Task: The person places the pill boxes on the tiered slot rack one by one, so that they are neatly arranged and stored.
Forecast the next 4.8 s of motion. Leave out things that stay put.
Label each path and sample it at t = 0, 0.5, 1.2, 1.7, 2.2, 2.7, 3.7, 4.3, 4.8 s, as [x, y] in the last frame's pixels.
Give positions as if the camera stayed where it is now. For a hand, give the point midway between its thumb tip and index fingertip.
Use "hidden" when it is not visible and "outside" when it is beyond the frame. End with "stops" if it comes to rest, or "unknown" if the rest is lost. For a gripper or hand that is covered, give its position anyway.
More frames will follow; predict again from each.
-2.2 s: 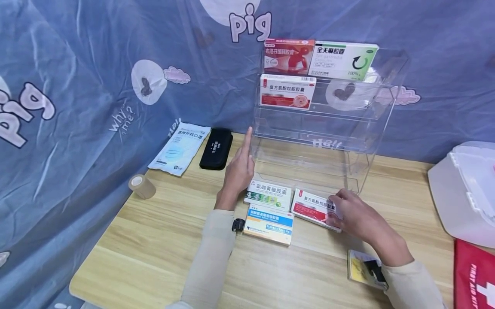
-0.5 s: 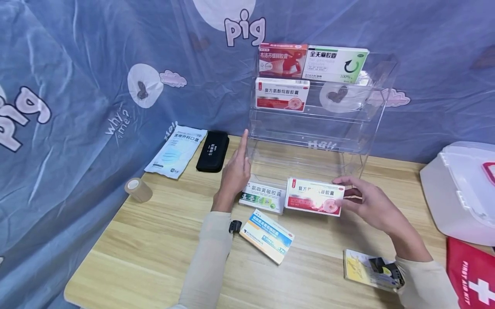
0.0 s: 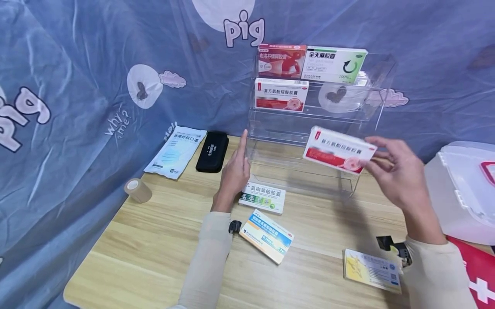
red and white pill box: [339, 151] [357, 105] [356, 79] [337, 93] [334, 98] stops
right hand: [373, 152] [393, 106] [395, 71] [372, 82] [368, 86] [368, 90] [340, 126] [290, 203] [283, 242]

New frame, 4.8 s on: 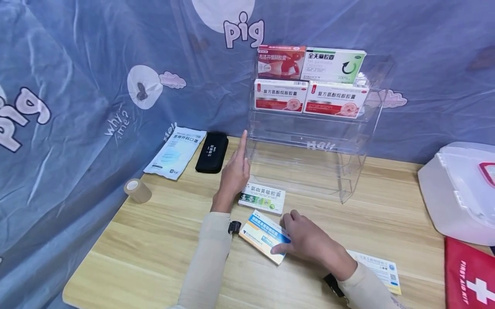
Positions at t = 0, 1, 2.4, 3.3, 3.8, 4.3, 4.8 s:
blue, white and orange pill box: [265, 237] [267, 252] [284, 211] [299, 179] [322, 137] [323, 119] [289, 126]
right hand: [283, 243] [285, 258] [307, 205] [327, 178] [352, 136] [351, 117] [316, 119]

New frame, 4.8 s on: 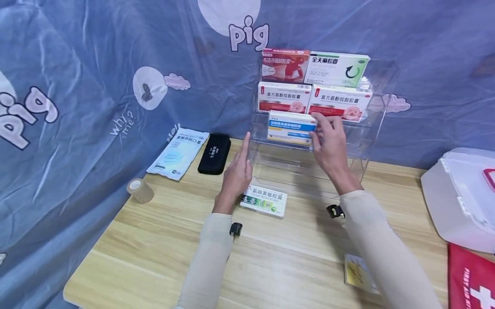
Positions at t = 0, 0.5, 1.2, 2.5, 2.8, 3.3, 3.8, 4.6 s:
blue, white and orange pill box: [292, 129] [278, 127] stops
white and green pill box: [264, 200] [264, 200] [264, 200] [262, 200] [262, 201] [265, 202] [268, 205] [267, 213]
right hand: [319, 122] [306, 120] [306, 133] [282, 204] [282, 209] [283, 207] [289, 210] [287, 213]

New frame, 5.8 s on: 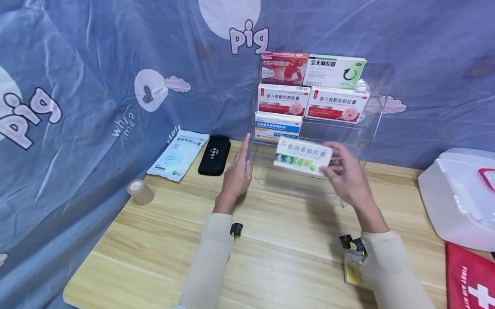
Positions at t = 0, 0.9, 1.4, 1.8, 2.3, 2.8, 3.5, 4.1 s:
white and green pill box: [302, 157] [333, 122] [327, 129] [325, 130] [324, 134] stops
yellow and white pill box: [355, 270] [355, 270] [355, 270] [355, 270] [355, 270] [355, 270] [355, 270] [370, 274]
right hand: [329, 157] [363, 121] [355, 122] [353, 122] [356, 131] [357, 137] [374, 217] [384, 274]

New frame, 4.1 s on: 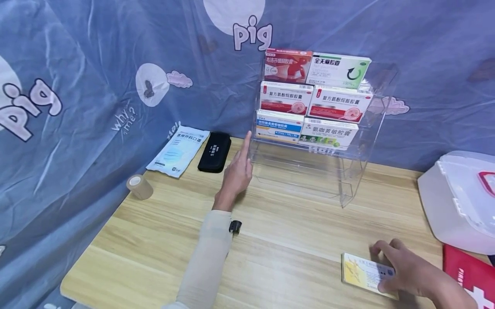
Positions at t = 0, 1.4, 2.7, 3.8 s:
yellow and white pill box: [370, 275] [333, 236] [288, 157] [270, 153]
right hand: [382, 274] [354, 233] [308, 156] [294, 157]

